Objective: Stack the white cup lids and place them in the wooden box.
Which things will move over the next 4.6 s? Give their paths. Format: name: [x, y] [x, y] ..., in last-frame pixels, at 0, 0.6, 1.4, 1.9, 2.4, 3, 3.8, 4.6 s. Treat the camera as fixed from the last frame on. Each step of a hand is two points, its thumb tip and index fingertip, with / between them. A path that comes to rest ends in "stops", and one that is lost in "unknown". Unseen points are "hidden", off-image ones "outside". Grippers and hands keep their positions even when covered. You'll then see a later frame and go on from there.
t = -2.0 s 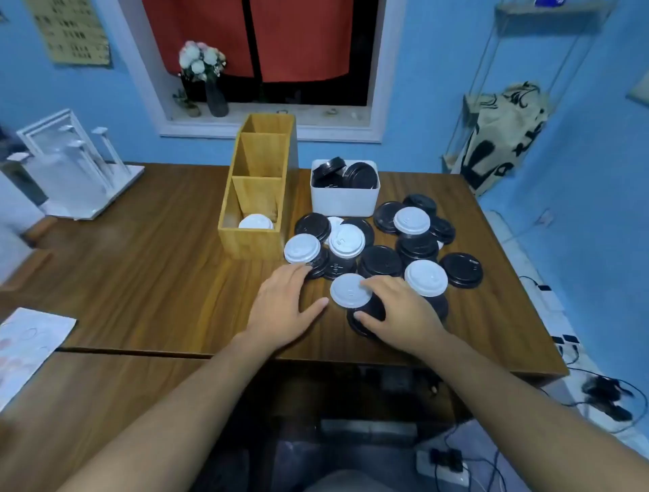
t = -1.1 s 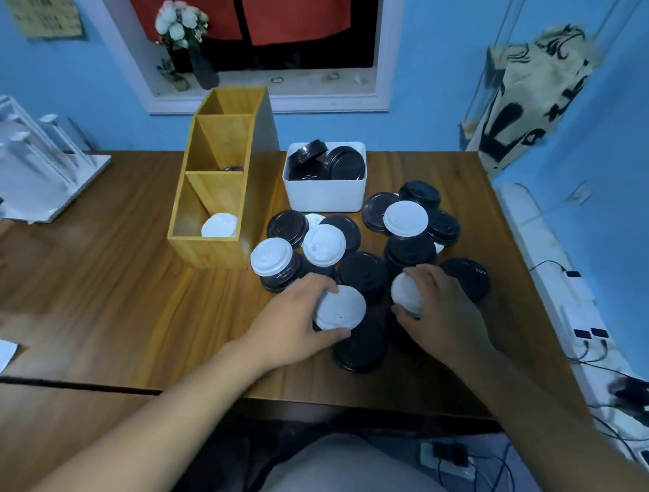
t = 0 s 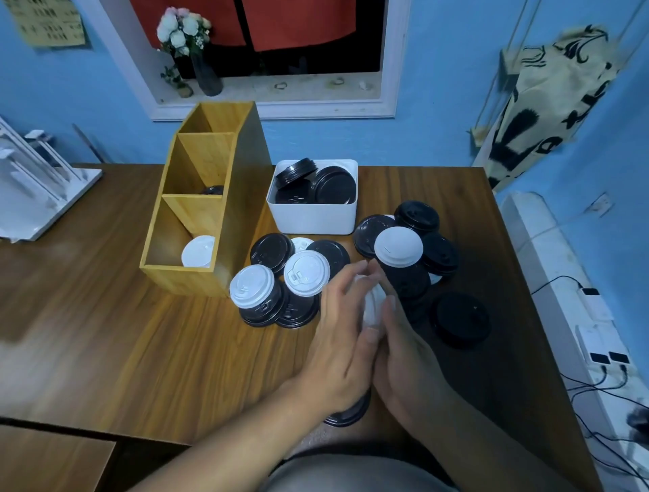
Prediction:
white cup lid: [356, 320] [323, 321] [265, 360] [265, 360] hidden hidden hidden hidden
white cup lid: [365, 320] [327, 321] hidden hidden hidden hidden hidden hidden
white cup lid: [306, 273] [306, 273] [292, 273] [290, 279] [254, 361] [256, 364] [301, 379] [301, 379]
white cup lid: [251, 286] [251, 286] [251, 286] [251, 286] [248, 292] [257, 292] [251, 354] [254, 363]
black cup lid: [346, 408] [346, 408] [346, 408] [346, 408] hidden hidden [370, 400] [372, 397]

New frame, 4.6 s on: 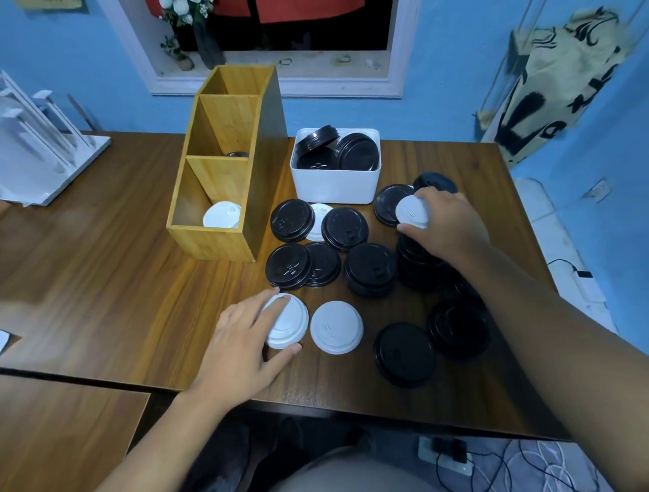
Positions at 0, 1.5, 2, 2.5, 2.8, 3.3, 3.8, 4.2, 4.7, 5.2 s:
white cup lid: [284, 321] [282, 324] [282, 323] [276, 308] [272, 306] [265, 303] [265, 303] [265, 303] [265, 303] [273, 308]
white cup lid: [413, 212] [322, 325] [319, 326] [328, 318] [328, 318] [328, 318] [328, 318] [328, 318] hidden hidden
white cup lid: [318, 220] [318, 220] [318, 220] [318, 220] [318, 220] [313, 219] [328, 236] [324, 296] [324, 306] [326, 317]
left hand: [297, 344]/[286, 299] [298, 346]/[283, 300] [297, 343]/[280, 297] [291, 327]/[267, 280] [316, 333]/[302, 295] [323, 334]/[309, 307] [312, 279]/[295, 245] [315, 279]/[319, 257] [318, 303]/[321, 275] [289, 330]/[278, 286]
right hand: [400, 226]/[420, 196] [320, 348]/[320, 324] [318, 344]/[312, 296] [315, 316]/[306, 273] [328, 215]/[319, 192] [302, 238]/[313, 207] [319, 265]/[323, 206] [314, 327]/[323, 264] [310, 337]/[313, 269] [323, 337]/[314, 285]

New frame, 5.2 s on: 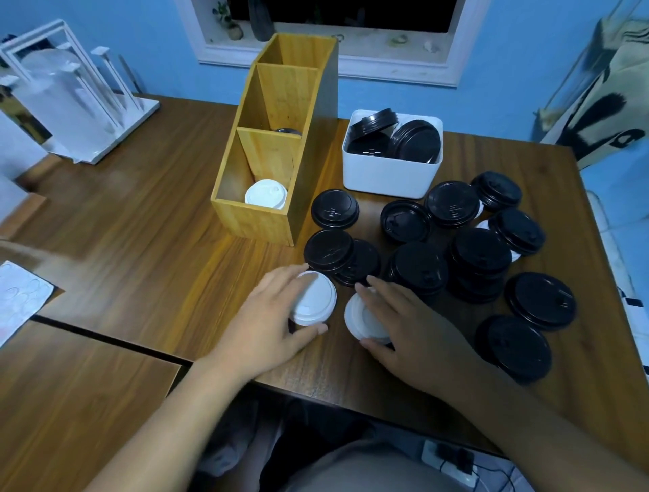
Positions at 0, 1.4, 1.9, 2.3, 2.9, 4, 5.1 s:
white cup lid: [311, 298] [346, 315] [323, 312] [307, 310] [301, 313] [335, 307] [330, 308]
white cup lid: [498, 238] [498, 238] [498, 238] [498, 238] [498, 238] [498, 238] [379, 328]
black cup lid: [517, 231] [517, 231] [517, 231] [517, 231] [517, 231] [540, 232] [539, 232]
left hand: [325, 324]/[317, 276] [337, 290]/[332, 253] unknown
right hand: [360, 336]/[357, 280] [353, 310]/[353, 272] unknown

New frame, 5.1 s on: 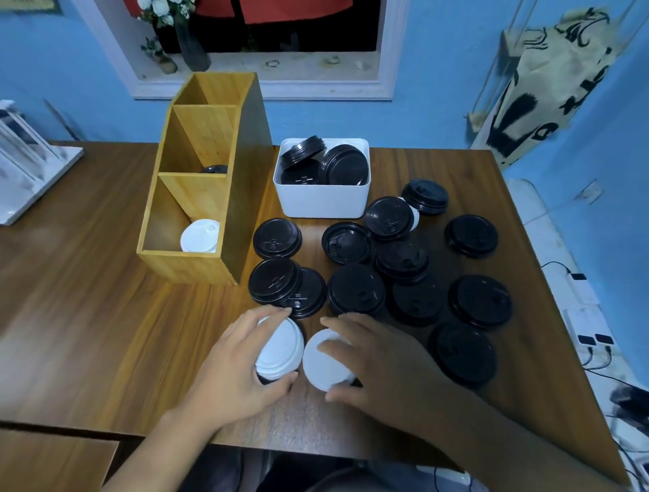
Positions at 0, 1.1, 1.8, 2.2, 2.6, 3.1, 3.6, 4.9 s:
white cup lid: [277, 347] [279, 346] [279, 345] [269, 345] [271, 346] [267, 344] [264, 327] [295, 347]
white cup lid: [412, 217] [411, 209] [334, 357] [319, 357] [314, 356] [311, 355] [289, 323] hidden
left hand: [296, 374]/[290, 310] [295, 369]/[290, 312] [297, 371]/[283, 302] [282, 381]/[265, 307] [280, 382]/[264, 311] [276, 381]/[259, 316] [283, 369]/[259, 289] [250, 338]/[266, 320]
right hand: [327, 403]/[326, 357] [413, 228]/[409, 191] [329, 393]/[339, 330] [304, 393]/[319, 337] [300, 380]/[307, 330] [298, 384]/[302, 330] [256, 336]/[278, 287] [268, 371]/[286, 313]

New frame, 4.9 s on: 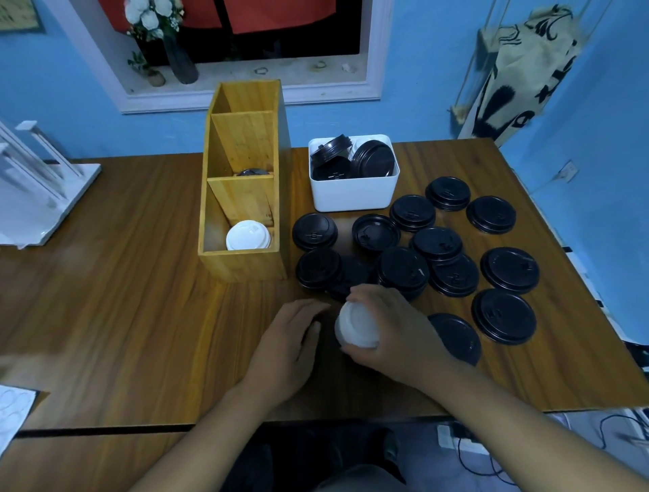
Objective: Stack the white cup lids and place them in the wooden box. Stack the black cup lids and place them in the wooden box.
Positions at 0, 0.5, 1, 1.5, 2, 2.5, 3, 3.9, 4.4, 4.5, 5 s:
white cup lid: [358, 326] [348, 324] [258, 231] [229, 224] [233, 231] [244, 227] stops
black cup lid: [453, 340] [453, 340] [453, 340] [453, 340] [453, 340] [453, 340] [422, 335] [425, 339] [375, 303] [372, 298] [378, 293]
black cup lid: [318, 268] [318, 268] [318, 268] [318, 268] [318, 268] [318, 268] [341, 272] [352, 279] [353, 300] [347, 297] hidden
left hand: [318, 321]/[326, 305] [286, 316]/[279, 301] [257, 309]/[244, 296] [239, 307]/[232, 294] [246, 312]/[240, 301] [309, 309]/[310, 293] [351, 293]/[334, 261] [367, 302]/[358, 254] [369, 331]/[363, 255] [372, 329]/[356, 249] [381, 322]/[357, 265]
right hand: [342, 348]/[349, 295] [336, 343]/[331, 292] [242, 247]/[240, 193] [223, 246]/[218, 198] [234, 237]/[222, 220] [378, 281]/[364, 267] [405, 336]/[405, 319] [408, 361]/[409, 315] [355, 320]/[362, 270] [355, 313]/[362, 267] [365, 300]/[359, 265]

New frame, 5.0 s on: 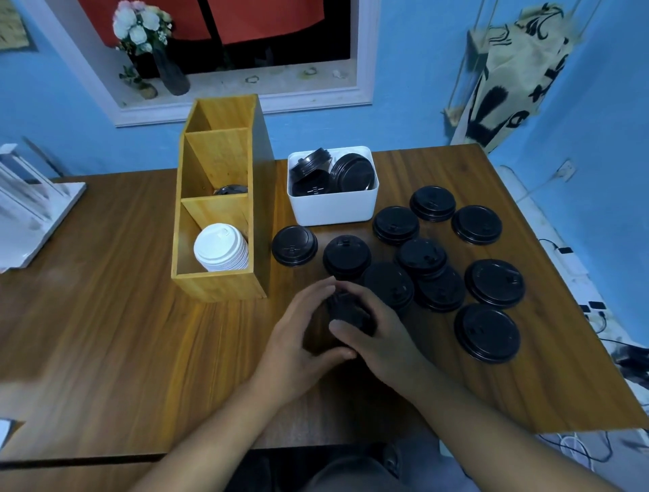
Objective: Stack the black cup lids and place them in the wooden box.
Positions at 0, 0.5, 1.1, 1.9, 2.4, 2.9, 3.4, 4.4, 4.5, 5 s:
black cup lid: [352, 314] [322, 343] [345, 347] [345, 347] [345, 347] [345, 347] [345, 347] hidden hidden hidden
black cup lid: [487, 333] [487, 333] [487, 333] [489, 338] [509, 306] [486, 280] [482, 278] [338, 359] [338, 352] [353, 344]
black cup lid: [347, 257] [347, 257] [347, 257] [382, 236] [414, 226] [399, 243] [394, 243] [382, 243] stops
left hand: [354, 346]/[331, 286] [285, 292]/[292, 277] [325, 290]/[324, 265] [391, 258]/[374, 219] [418, 241]/[415, 209] [394, 266]/[406, 226] [409, 268]/[405, 217] [314, 301]/[318, 290] stops
right hand: [333, 326]/[332, 286] [307, 365]/[301, 321] [413, 345]/[417, 311] [473, 353]/[489, 313] [491, 317]/[511, 280] [479, 289]/[491, 255] [475, 287]/[477, 255] [329, 385]/[324, 334] [330, 375]/[325, 327] [390, 287]/[383, 256]

